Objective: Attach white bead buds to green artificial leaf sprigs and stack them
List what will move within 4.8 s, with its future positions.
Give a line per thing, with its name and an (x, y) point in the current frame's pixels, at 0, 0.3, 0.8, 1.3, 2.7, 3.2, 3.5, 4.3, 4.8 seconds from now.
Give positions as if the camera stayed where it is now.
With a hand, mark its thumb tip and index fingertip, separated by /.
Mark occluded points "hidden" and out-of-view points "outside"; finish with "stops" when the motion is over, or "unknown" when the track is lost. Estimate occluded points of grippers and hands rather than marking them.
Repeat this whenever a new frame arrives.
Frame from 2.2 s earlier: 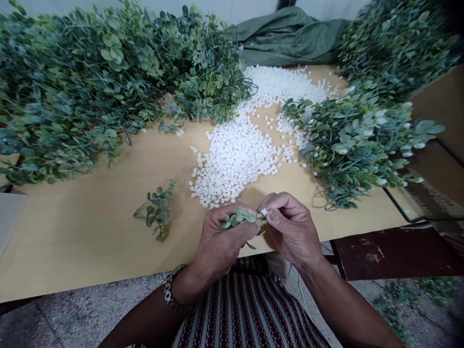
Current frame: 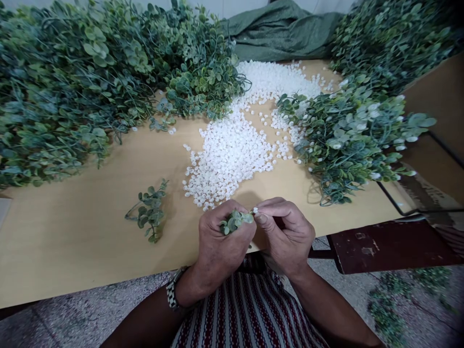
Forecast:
green artificial leaf sprig: (238, 221) (239, 223) (240, 223) (245, 217) (237, 222) (247, 227) stops
white bead bud: (255, 210) (256, 210) (255, 212) hidden (250, 217) (264, 225) stops
white bead bud: hidden hidden hidden hidden (270, 180) (262, 204) stops
left hand: (249, 220)/(250, 230) (252, 221)/(253, 226) (254, 219)/(255, 228) (268, 220)/(256, 220) (243, 205)/(244, 211) (252, 214)/(257, 226) stops
right hand: (256, 215)/(256, 216) (257, 215)/(257, 216) (258, 216)/(255, 218) (265, 217)/(260, 207) (272, 179)/(274, 185) (264, 204)/(264, 206) (262, 204)/(264, 208) (263, 206)/(262, 209) (264, 211)/(261, 211)

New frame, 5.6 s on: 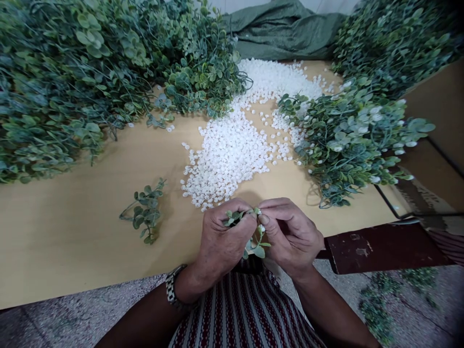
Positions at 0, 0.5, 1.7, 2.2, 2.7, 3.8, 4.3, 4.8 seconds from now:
green artificial leaf sprig: (249, 232) (262, 257) (246, 223) (252, 226) (253, 225) (257, 230) stops
white bead bud: (262, 228) hidden (258, 218) hidden hidden hidden hidden hidden
left hand: (252, 215)/(256, 228) (262, 232)/(256, 237) (246, 213)/(252, 211) (256, 216)/(262, 218) (252, 212)/(257, 220) (248, 213)/(259, 220) (250, 214)/(260, 226) (254, 217)/(263, 226)
right hand: (262, 219)/(258, 217) (250, 227)/(250, 236) (275, 166)/(272, 172) (262, 208)/(264, 211) (262, 206)/(263, 211) (260, 219)/(257, 216) (264, 219)/(259, 221) (267, 222)/(261, 225)

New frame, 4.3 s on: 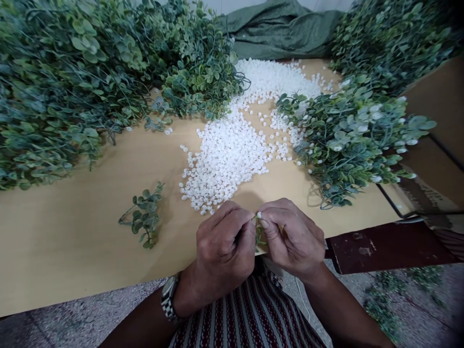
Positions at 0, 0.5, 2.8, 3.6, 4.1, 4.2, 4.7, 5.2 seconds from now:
green artificial leaf sprig: (145, 217) (145, 217) (145, 217) (153, 235) (202, 215) (206, 216) (211, 223) (197, 227)
left hand: (249, 218)/(258, 229) (253, 220)/(262, 229) (104, 234)/(111, 214) (154, 214)/(147, 207) (201, 218)/(194, 201) (209, 224)/(205, 204) (224, 218)/(218, 220) (213, 211)/(210, 213)

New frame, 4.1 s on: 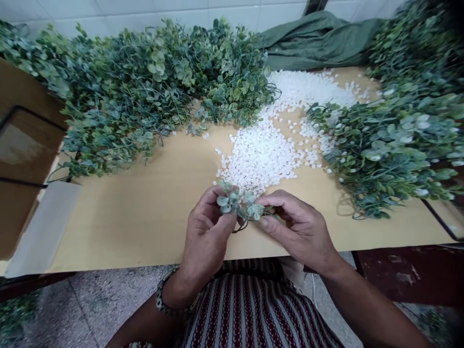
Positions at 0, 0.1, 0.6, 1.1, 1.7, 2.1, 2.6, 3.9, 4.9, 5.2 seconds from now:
green artificial leaf sprig: (243, 206) (246, 207) (252, 214) (238, 216) (241, 209) (249, 211) (249, 208) (267, 214) (264, 215) (263, 216)
left hand: (242, 209)/(238, 193) (250, 215)/(247, 197) (265, 210)/(260, 211) (251, 204)/(248, 205) (258, 197)/(253, 200) (267, 200)/(260, 198) (267, 198)/(261, 196) (285, 210)/(287, 208) (277, 211)/(277, 210) (277, 208)/(277, 211)
right hand: (259, 221)/(255, 207) (261, 219)/(259, 207) (262, 225)/(264, 223) (285, 194)/(277, 193) (273, 187)/(274, 194) (276, 197)/(272, 200) (284, 194)/(279, 197) (288, 206)/(290, 205) (287, 213)/(285, 208) (286, 214)/(283, 208)

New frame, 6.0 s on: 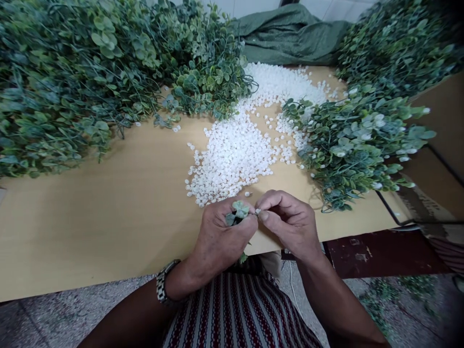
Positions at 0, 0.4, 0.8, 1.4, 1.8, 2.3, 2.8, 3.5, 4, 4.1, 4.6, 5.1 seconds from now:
green artificial leaf sprig: (239, 217) (242, 220) (245, 217) (246, 216) (237, 216) (222, 220) (225, 219) (243, 222) stops
white bead bud: (258, 211) (266, 210) (267, 208) (266, 206) (261, 197) hidden hidden hidden hidden hidden hidden hidden
left hand: (253, 217)/(257, 228) (254, 216)/(258, 222) (260, 214)/(265, 224) (261, 212)/(263, 220) (249, 213)/(254, 220) (236, 213)/(236, 217) (237, 211)/(238, 216) (256, 215)/(262, 224) (252, 218)/(259, 228) (252, 219)/(259, 228) (251, 221)/(255, 231) (250, 222)/(253, 232)
right hand: (258, 212)/(262, 217) (266, 210)/(267, 214) (267, 210)/(268, 215) (268, 209)/(268, 213) (269, 199)/(267, 206) (272, 188)/(263, 188) (265, 187)/(263, 194) (266, 217)/(273, 221) (271, 220)/(272, 226) (271, 221)/(271, 228) (270, 224)/(265, 232) (267, 228)/(262, 235)

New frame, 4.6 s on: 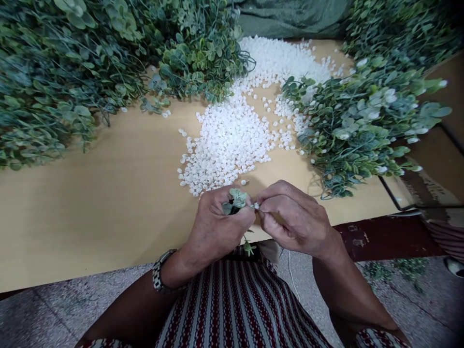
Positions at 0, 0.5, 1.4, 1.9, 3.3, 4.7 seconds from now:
green artificial leaf sprig: (239, 207) (238, 209) (224, 197) (216, 198) (196, 190) (218, 191)
white bead bud: (256, 205) (254, 208) hidden hidden (200, 179) (228, 181)
left hand: (245, 210)/(248, 219) (245, 211)/(247, 221) (234, 178)/(225, 182) (240, 198)/(226, 202) (220, 185)/(207, 188) (243, 188)/(241, 193)
right hand: (265, 212)/(259, 220) (262, 217)/(256, 224) (248, 219)/(242, 201) (244, 200)/(241, 187) (240, 180)/(237, 180) (251, 190)/(256, 196)

